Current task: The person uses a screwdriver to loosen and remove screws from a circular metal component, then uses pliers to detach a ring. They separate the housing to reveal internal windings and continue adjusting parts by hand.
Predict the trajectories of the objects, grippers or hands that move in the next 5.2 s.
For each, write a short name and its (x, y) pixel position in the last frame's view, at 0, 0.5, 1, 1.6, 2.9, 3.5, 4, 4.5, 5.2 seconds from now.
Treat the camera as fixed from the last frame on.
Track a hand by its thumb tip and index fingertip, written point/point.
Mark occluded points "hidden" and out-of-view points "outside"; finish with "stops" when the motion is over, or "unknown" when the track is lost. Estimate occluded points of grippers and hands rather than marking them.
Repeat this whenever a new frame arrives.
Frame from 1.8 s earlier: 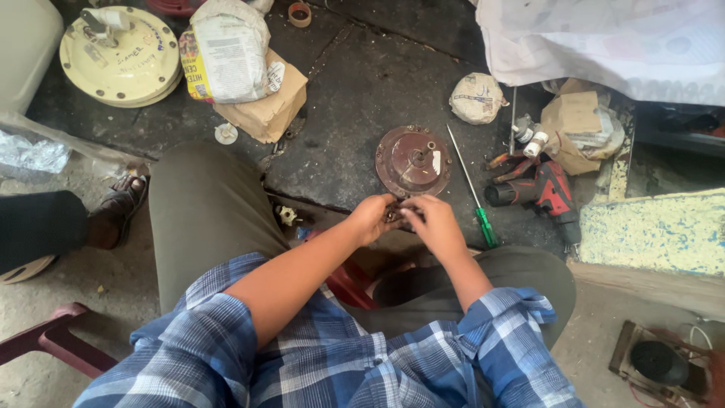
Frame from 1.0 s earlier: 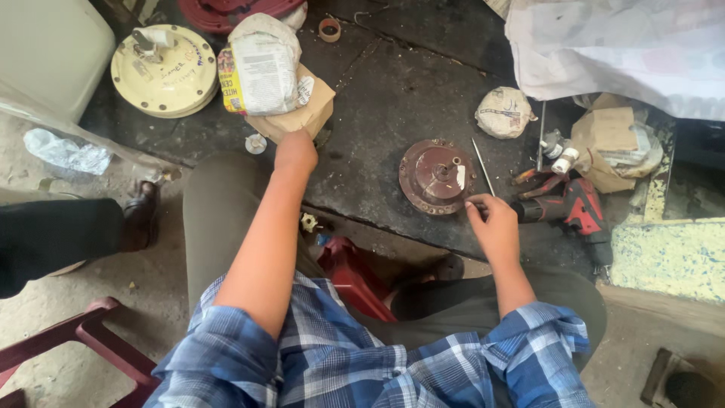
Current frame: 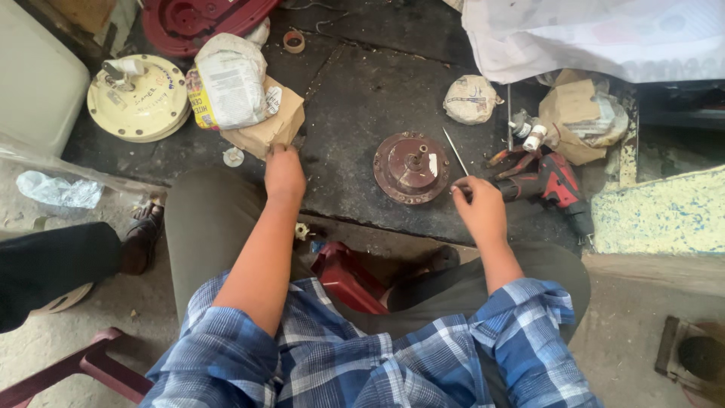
red-handled pliers: (515, 161) (515, 161) (515, 161) (515, 161) (512, 156) (510, 168) (440, 195) (427, 196) (427, 190)
left hand: (290, 162)/(292, 150) (287, 158)/(290, 145) (412, 171)/(411, 156) (395, 168)/(391, 172) (398, 171)/(396, 170) (396, 162)/(392, 156) (397, 161)/(397, 163) (405, 159)/(405, 159) (410, 164)/(409, 163)
right hand: (455, 189)/(456, 185) (461, 185)/(464, 182) (481, 211)/(492, 199) (467, 200)/(476, 196) (484, 166)/(508, 150) (523, 151)/(505, 151) (440, 220)/(432, 199) (433, 225)/(417, 206) (434, 218)/(420, 203)

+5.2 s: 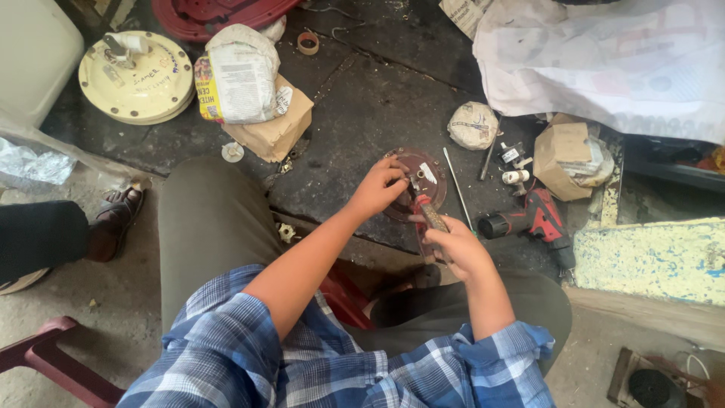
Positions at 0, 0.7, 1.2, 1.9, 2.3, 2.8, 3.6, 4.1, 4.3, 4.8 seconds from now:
red-handled pliers: (426, 210) (422, 208) (485, 203) (512, 181) stops
maroon motor cover with yellow inner ring: (413, 185) (411, 183) (410, 181) (410, 185) (410, 224) (401, 220) (403, 221) (413, 220) (408, 224) (445, 221)
maroon motor housing with copper windings: hidden hidden hidden hidden (416, 195) (405, 192) (408, 189) (419, 187) (414, 195) (460, 171)
left hand: (409, 181)/(407, 180) (405, 182)/(404, 186) (347, 138)/(331, 115) (379, 164)/(379, 164) (397, 156)/(403, 156) (389, 163)/(389, 156) (396, 163)/(392, 150) (414, 154)/(410, 137) (401, 171)/(396, 160) (435, 145)/(435, 122)
right hand: (426, 237)/(414, 220) (416, 230)/(419, 237) (468, 224)/(491, 217) (441, 191)/(444, 185) (454, 186)/(448, 175) (430, 184)/(435, 170) (428, 182)/(444, 171) (437, 183)/(465, 168) (419, 198)/(454, 180) (477, 183)/(511, 163)

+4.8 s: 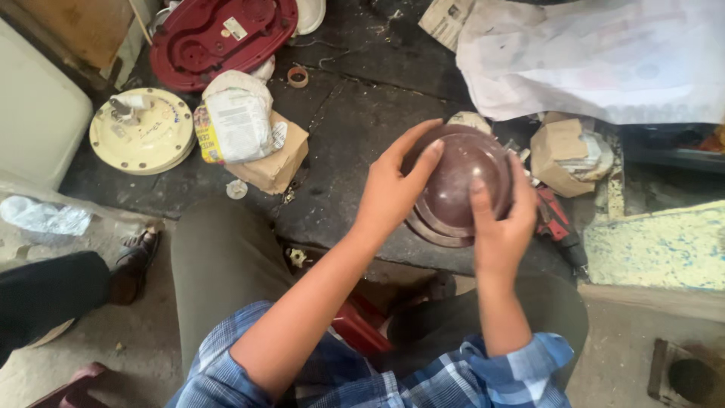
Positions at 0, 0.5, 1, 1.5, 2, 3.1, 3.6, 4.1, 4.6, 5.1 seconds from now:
maroon motor cover with yellow inner ring: (447, 232) (410, 239) (417, 240) (414, 237) (416, 234) (401, 210) (399, 192) (371, 130) stops
maroon motor housing with copper windings: (457, 181) (411, 210) (421, 212) (417, 200) (418, 204) (506, 239) (493, 238) (443, 217) (406, 217) (389, 221)
left hand: (428, 160)/(427, 137) (394, 186)/(391, 172) (415, 187)/(399, 158) (402, 176)/(396, 159) (409, 192)/(380, 166) (476, 309)/(480, 291) (382, 207)/(391, 208) (408, 198)/(413, 184) (385, 198)/(390, 183) (368, 199)/(368, 189)
right hand: (475, 191)/(507, 167) (421, 203)/(449, 184) (425, 202)/(457, 194) (426, 200)/(460, 184) (427, 205)/(460, 190) (525, 223)/(497, 202) (522, 223)/(495, 200) (480, 207)/(460, 192) (437, 218)/(427, 215) (413, 242)/(403, 214)

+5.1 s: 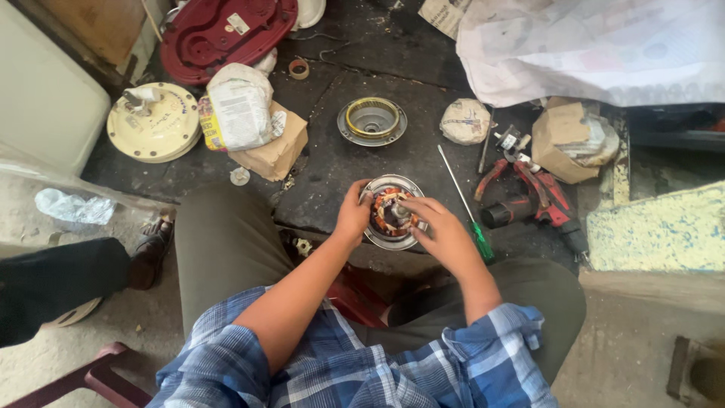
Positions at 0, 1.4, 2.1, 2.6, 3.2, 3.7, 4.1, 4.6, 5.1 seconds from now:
left hand: (373, 191)/(373, 181) (383, 195)/(373, 174) (381, 197)/(371, 175) (384, 201)/(372, 178) (374, 150)/(349, 119) (413, 171)/(413, 126) (384, 209)/(380, 178) (393, 203)/(392, 189) (392, 203)/(394, 187)
right hand: (414, 232)/(403, 204) (402, 203)/(417, 207) (403, 200)/(423, 211) (403, 200)/(414, 208) (395, 196)/(407, 194) (402, 201)/(410, 194) (422, 216)/(433, 201) (394, 262)/(397, 265) (416, 223)/(418, 206)

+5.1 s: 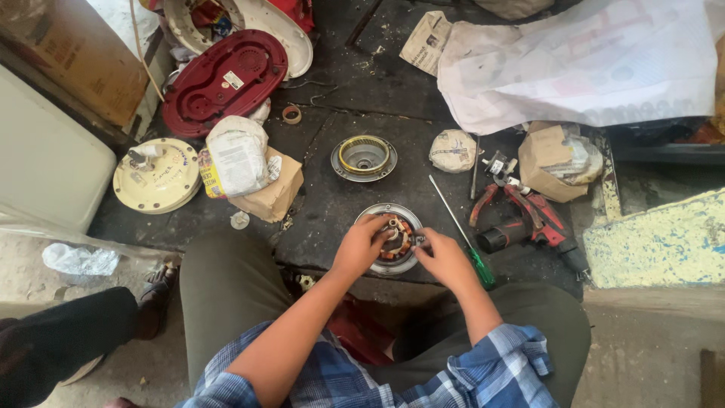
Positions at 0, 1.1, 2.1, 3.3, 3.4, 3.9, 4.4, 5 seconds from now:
left hand: (390, 234)/(390, 218) (395, 236)/(393, 219) (390, 230)/(387, 213) (386, 226)/(385, 208) (384, 225)/(386, 208) (382, 226)/(382, 211) (383, 224)/(383, 210) (370, 177)/(361, 157)
right hand: (415, 251)/(416, 234) (405, 251)/(405, 224) (402, 247)/(404, 223) (399, 243)/(399, 218) (398, 246)/(400, 219) (401, 241)/(401, 221) (398, 242)/(400, 215) (399, 237)/(403, 215)

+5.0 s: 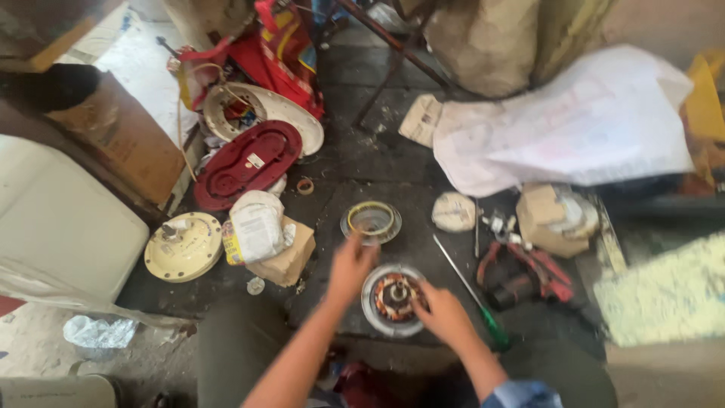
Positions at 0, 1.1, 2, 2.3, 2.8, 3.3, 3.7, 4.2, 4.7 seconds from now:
left hand: (377, 241)/(368, 223) (392, 294)/(386, 267) (398, 307)/(398, 281) stops
right hand: (410, 299)/(412, 277) (412, 311)/(415, 286) (411, 319)/(410, 306) (414, 315)/(412, 305) (411, 313)/(410, 304) (410, 311)/(411, 300) (410, 310)/(410, 301) (411, 310)/(411, 302) (418, 306)/(417, 294)

